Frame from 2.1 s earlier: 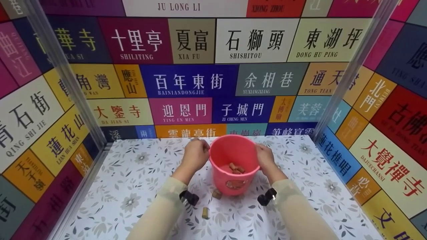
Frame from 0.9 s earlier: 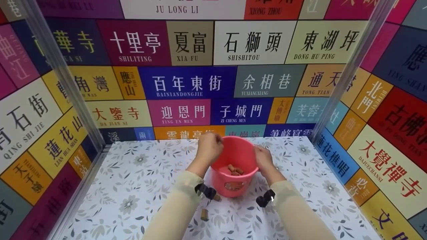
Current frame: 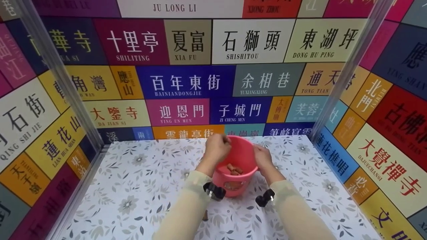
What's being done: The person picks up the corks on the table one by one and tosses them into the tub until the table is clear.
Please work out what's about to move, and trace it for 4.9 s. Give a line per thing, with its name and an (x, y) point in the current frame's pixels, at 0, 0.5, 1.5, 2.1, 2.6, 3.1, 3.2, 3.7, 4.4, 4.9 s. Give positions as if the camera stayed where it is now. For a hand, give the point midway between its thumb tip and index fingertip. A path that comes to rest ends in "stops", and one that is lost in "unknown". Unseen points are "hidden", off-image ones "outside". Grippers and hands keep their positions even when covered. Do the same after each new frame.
left hand: (233, 141) (237, 143) (240, 146) (238, 150) (233, 159) (228, 164) (226, 166) (224, 177) (219, 190) (217, 196)

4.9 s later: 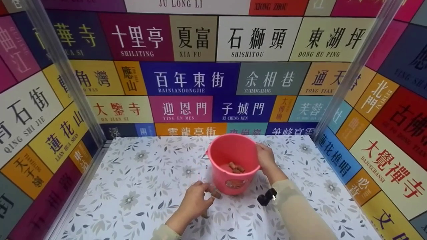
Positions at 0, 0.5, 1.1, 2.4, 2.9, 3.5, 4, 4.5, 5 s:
brown cork: (205, 215) hidden hidden hidden (206, 210) (205, 210) (205, 209) (205, 207) (206, 205)
left hand: (219, 193) (216, 199) (215, 204) (213, 207) (212, 208) (210, 210) (210, 209) (211, 208) (211, 205)

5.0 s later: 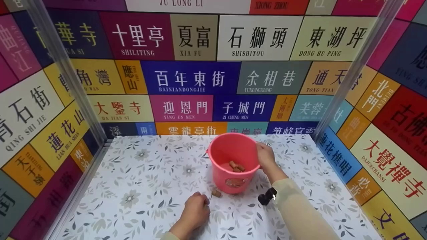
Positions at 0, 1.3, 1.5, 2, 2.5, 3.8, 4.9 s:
brown cork: (206, 203) (207, 195) (207, 193) (206, 183) (205, 174) (217, 148) (234, 142)
left hand: (212, 204) (213, 193) (213, 191) (215, 182) (213, 172) (225, 147) (243, 141)

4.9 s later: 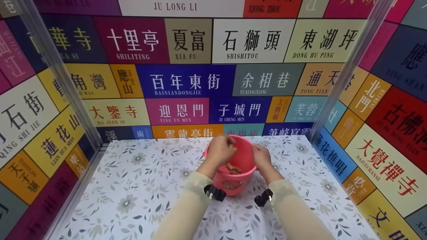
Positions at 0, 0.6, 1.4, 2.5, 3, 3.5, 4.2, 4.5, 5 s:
left hand: (239, 143) (240, 144) (237, 146) (230, 178) (222, 190) (217, 192) (221, 194) stops

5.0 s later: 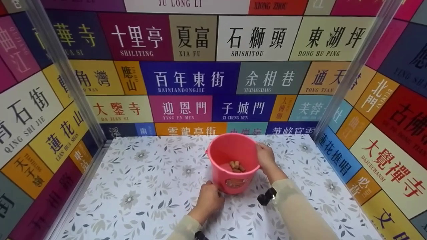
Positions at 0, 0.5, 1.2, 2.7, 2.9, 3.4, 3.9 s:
brown cork: (220, 193) hidden hidden (204, 180) (202, 176) (203, 166) (209, 156)
left hand: (224, 194) (223, 189) (219, 187) (209, 179) (207, 174) (208, 163) (215, 154)

